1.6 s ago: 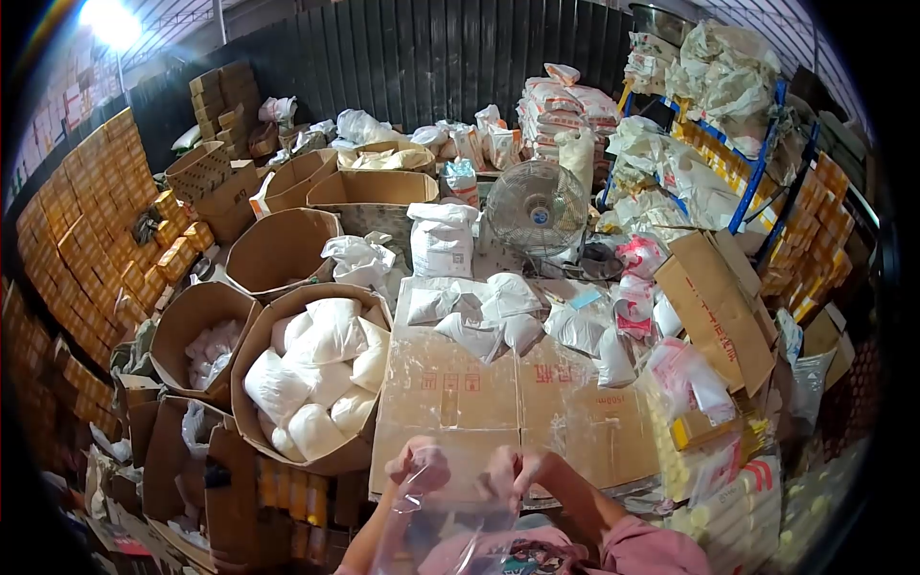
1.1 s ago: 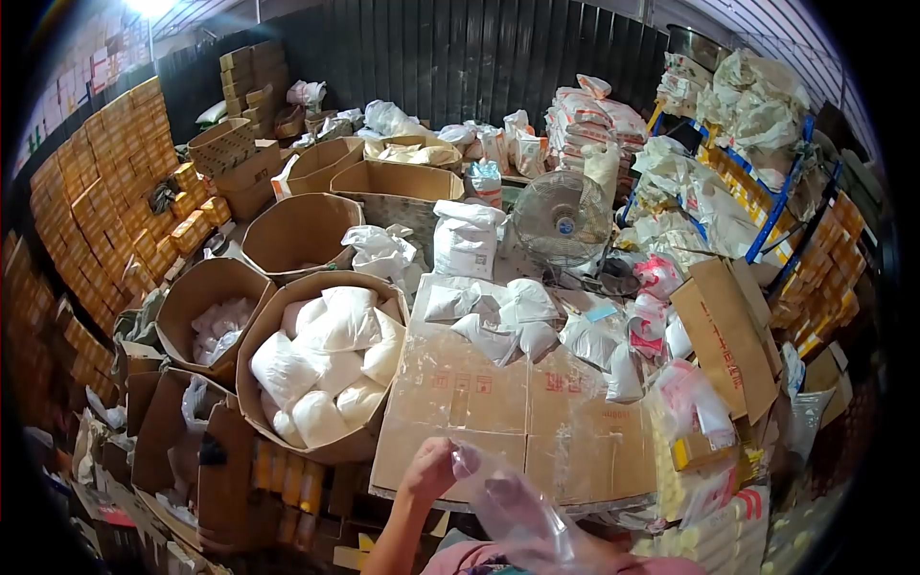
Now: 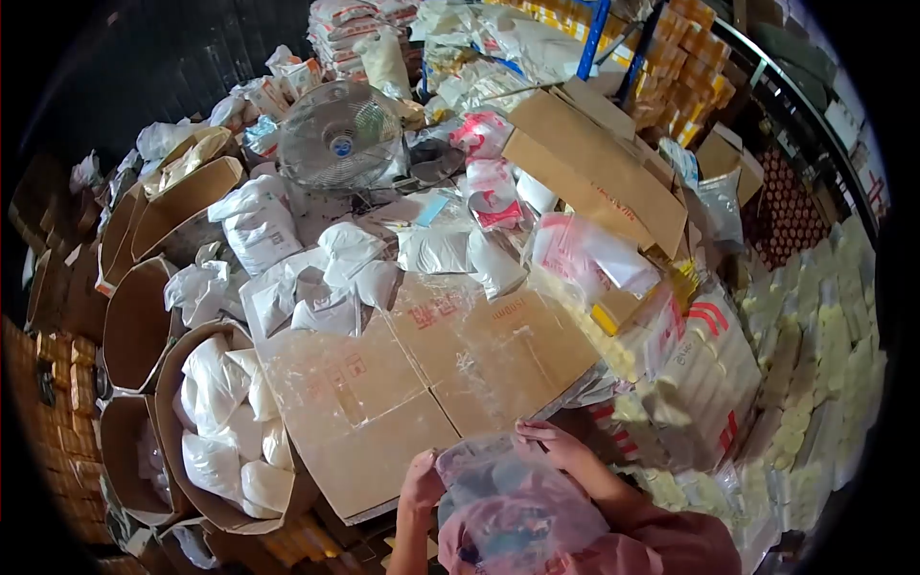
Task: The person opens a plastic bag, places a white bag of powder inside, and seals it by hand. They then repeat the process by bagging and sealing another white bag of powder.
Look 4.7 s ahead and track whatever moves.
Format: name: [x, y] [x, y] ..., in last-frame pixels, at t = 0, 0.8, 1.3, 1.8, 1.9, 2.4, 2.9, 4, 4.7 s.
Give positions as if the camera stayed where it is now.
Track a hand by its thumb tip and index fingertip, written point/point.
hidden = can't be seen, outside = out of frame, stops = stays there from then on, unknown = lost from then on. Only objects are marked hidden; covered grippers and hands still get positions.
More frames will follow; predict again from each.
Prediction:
clear zip-top plastic bag: [515, 503] [516, 313] [505, 303] [466, 381] [455, 396] [459, 443] [464, 460] [440, 404] [440, 404]
white bag of powder: [494, 264] [489, 263] [486, 268] [447, 360] [434, 369] [440, 404] [442, 408] [436, 395] [435, 400]
left hand: [431, 453]/[444, 459] [490, 296]/[487, 298] [481, 291]/[488, 302] [435, 369]/[445, 378] [421, 391]/[432, 399] [435, 441]/[438, 453] [438, 473]/[439, 472] [410, 407]/[407, 410] [422, 416]/[417, 413]
right hand: [519, 429]/[525, 440] [520, 272]/[527, 271] [514, 273]/[513, 281] [488, 352]/[488, 359] [469, 364]/[472, 373] [467, 419]/[481, 428] [499, 451]/[496, 450] [451, 381]/[457, 378] [447, 373]/[452, 377]

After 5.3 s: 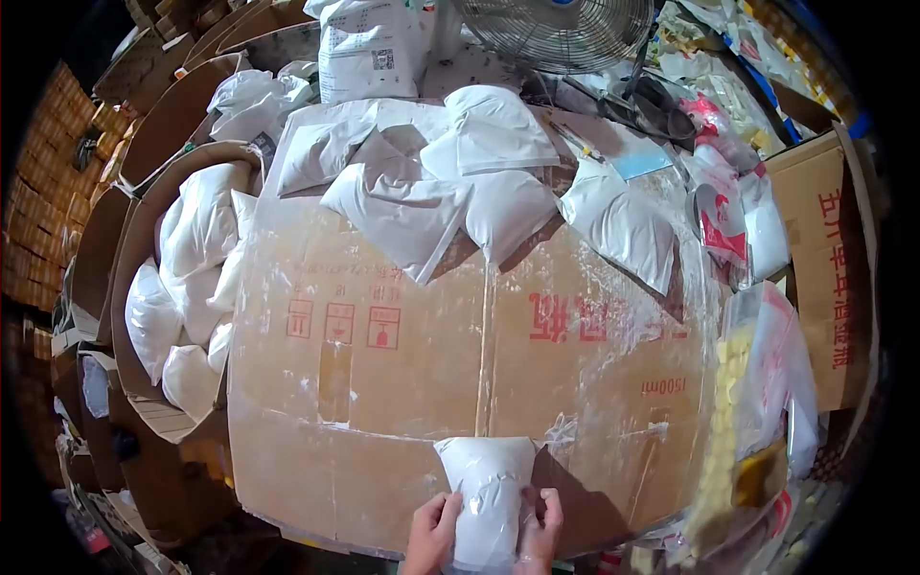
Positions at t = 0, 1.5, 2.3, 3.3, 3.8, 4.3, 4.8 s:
clear zip-top plastic bag: [486, 529] [421, 527] [443, 520] [407, 501] [410, 530] [422, 537] [449, 550]
white bag of powder: [486, 496] [446, 493] [450, 497] [427, 483] [440, 483] [430, 505] [447, 522]
left hand: [457, 499]/[463, 505] [390, 516]/[392, 509] [398, 497]/[401, 511] [358, 486]/[382, 478] [376, 470]/[367, 458] [384, 485]/[384, 486] [411, 524]/[412, 512]
right hand: [526, 495]/[527, 498] [460, 528]/[463, 524] [470, 499]/[473, 510] [442, 489]/[447, 490] [463, 481]/[473, 491] [459, 481]/[462, 486] [486, 499]/[475, 479]

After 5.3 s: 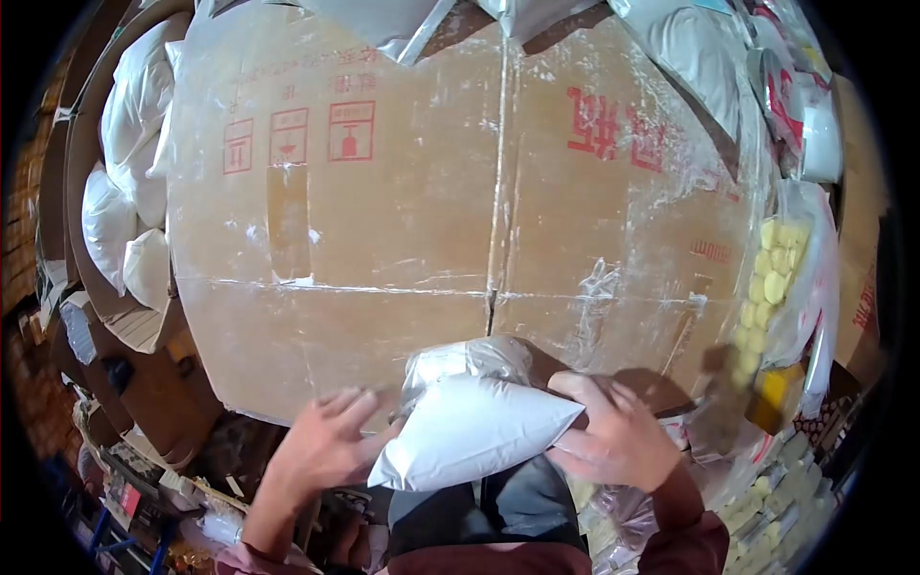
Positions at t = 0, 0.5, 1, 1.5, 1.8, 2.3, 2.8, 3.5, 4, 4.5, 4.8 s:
clear zip-top plastic bag: [466, 368] [469, 388] [484, 444] [480, 427] [472, 425] [467, 432] [453, 437] [471, 448] [460, 466] [463, 463] [472, 473]
white bag of powder: [471, 417] [475, 431] [488, 481] [484, 457] [478, 454] [470, 462] [462, 462] [471, 448] [460, 459] [463, 454] [472, 464]
left hand: [393, 450]/[407, 414] [436, 450]/[415, 427] [448, 514]/[447, 490] [434, 485]/[449, 471] [430, 485]/[419, 478] [447, 515]/[425, 477] [434, 509]/[437, 486] [441, 511]/[431, 501] [420, 543]/[397, 527] [422, 530]/[412, 525] [412, 545]/[410, 545]
right hand: [553, 437]/[554, 419] [512, 436]/[516, 408] [542, 499]/[526, 488] [529, 491]/[516, 475] [510, 470]/[528, 444] [526, 485]/[510, 477] [515, 488]/[510, 473] [545, 488]/[527, 462] [532, 517]/[520, 515] [492, 515]/[509, 504] [544, 522]/[546, 523]

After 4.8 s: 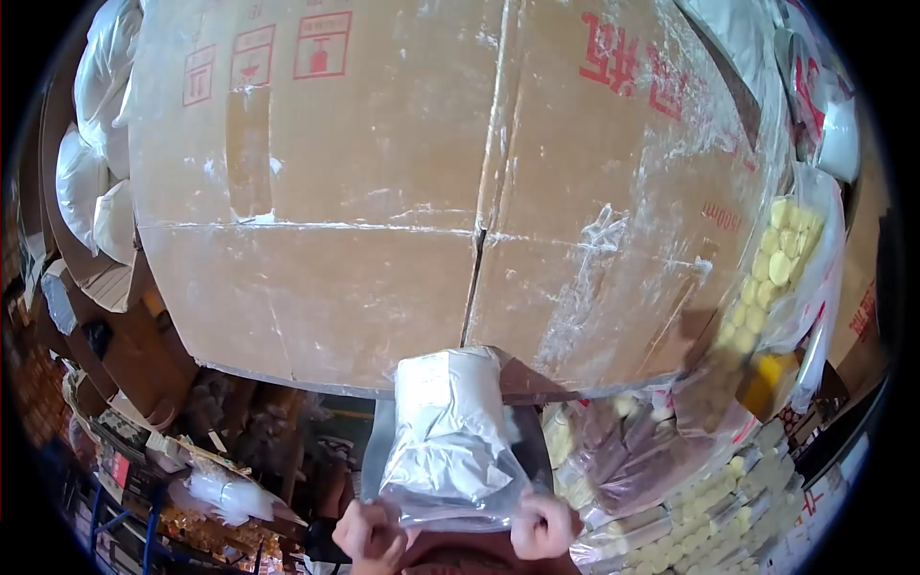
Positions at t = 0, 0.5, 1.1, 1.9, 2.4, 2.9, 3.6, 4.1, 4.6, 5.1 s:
clear zip-top plastic bag: [451, 438] [472, 439] [520, 254] [512, 252] [504, 251] [503, 245] [497, 243] [494, 249] [497, 247] [489, 246]
white bag of powder: [451, 428] [469, 426] [523, 237] [515, 238] [508, 233] [506, 226] [499, 226] [496, 229] [499, 232] [490, 232]
left hand: [386, 518]/[384, 518] [395, 511]/[391, 530] [427, 372]/[425, 376] [438, 366]/[442, 363] [438, 372]/[432, 381] [425, 359]/[426, 361] [432, 356]/[431, 363] [515, 377]/[503, 370] [508, 347]/[514, 361] [552, 354]/[548, 355]
right hand: [528, 496]/[530, 499] [551, 472]/[554, 474] [566, 382]/[575, 379] [557, 356]/[570, 351] [558, 364]/[577, 356] [534, 357]/[568, 348] [552, 370]/[563, 363] [556, 351]/[548, 354] [561, 352]/[555, 355] [564, 353]/[558, 352]

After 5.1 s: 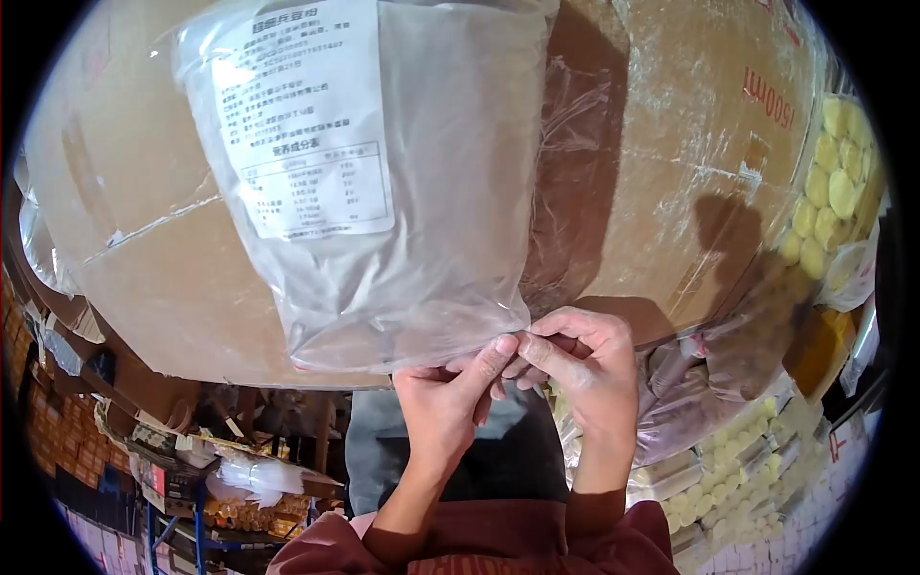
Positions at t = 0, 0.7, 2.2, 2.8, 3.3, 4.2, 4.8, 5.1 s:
clear zip-top plastic bag: [377, 180] [362, 168] [314, 164] [305, 230] outside hidden hidden hidden
white bag of powder: [374, 158] [361, 153] [317, 154] [300, 207] outside hidden hidden hidden
left hand: [504, 340]/[501, 340] [479, 339]/[471, 325] [332, 359]/[335, 350] [245, 346]/[232, 205] outside [217, 454]/[224, 457] [39, 372]/[39, 357] unknown
right hand: [525, 338]/[517, 335] [530, 336]/[528, 333] [518, 342]/[523, 360] [376, 225]/[442, 138] [432, 573]/[440, 542] [328, 404]/[334, 378] [588, 488]/[586, 484] [847, 429]/[845, 425]

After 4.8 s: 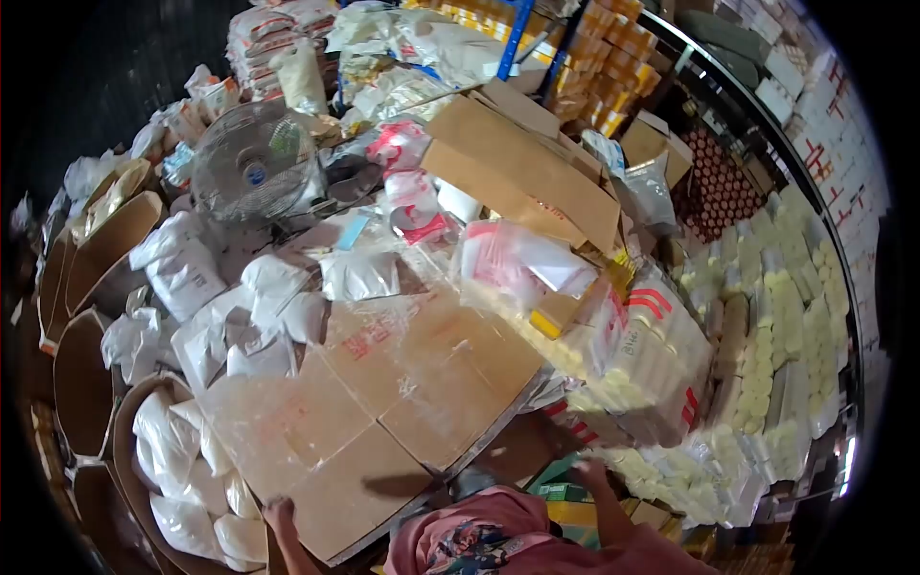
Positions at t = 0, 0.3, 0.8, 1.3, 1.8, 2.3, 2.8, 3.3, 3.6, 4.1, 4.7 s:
clear zip-top plastic bag: hidden hidden [482, 266] [456, 449] [421, 510] [381, 471] [373, 482] [373, 499] [379, 501] [393, 498] [397, 502]
left hand: [279, 494]/[279, 491] [347, 385]/[344, 379] [400, 553]/[403, 552] [432, 433]/[419, 418] [406, 512]/[408, 505] [380, 487]/[374, 481] [382, 488]/[378, 485] [385, 505]/[381, 500] [386, 508]/[384, 500] [403, 511]/[393, 504] [406, 511]/[397, 505]
right hand: [573, 464]/[575, 465] [527, 320]/[533, 317] [494, 261]/[494, 256] [466, 421]/[456, 421] [409, 477]/[401, 463] [380, 481]/[384, 477] [378, 483]/[384, 481] [382, 493]/[385, 494] [388, 494]/[389, 495] [397, 494]/[400, 496] [403, 495]/[403, 495]

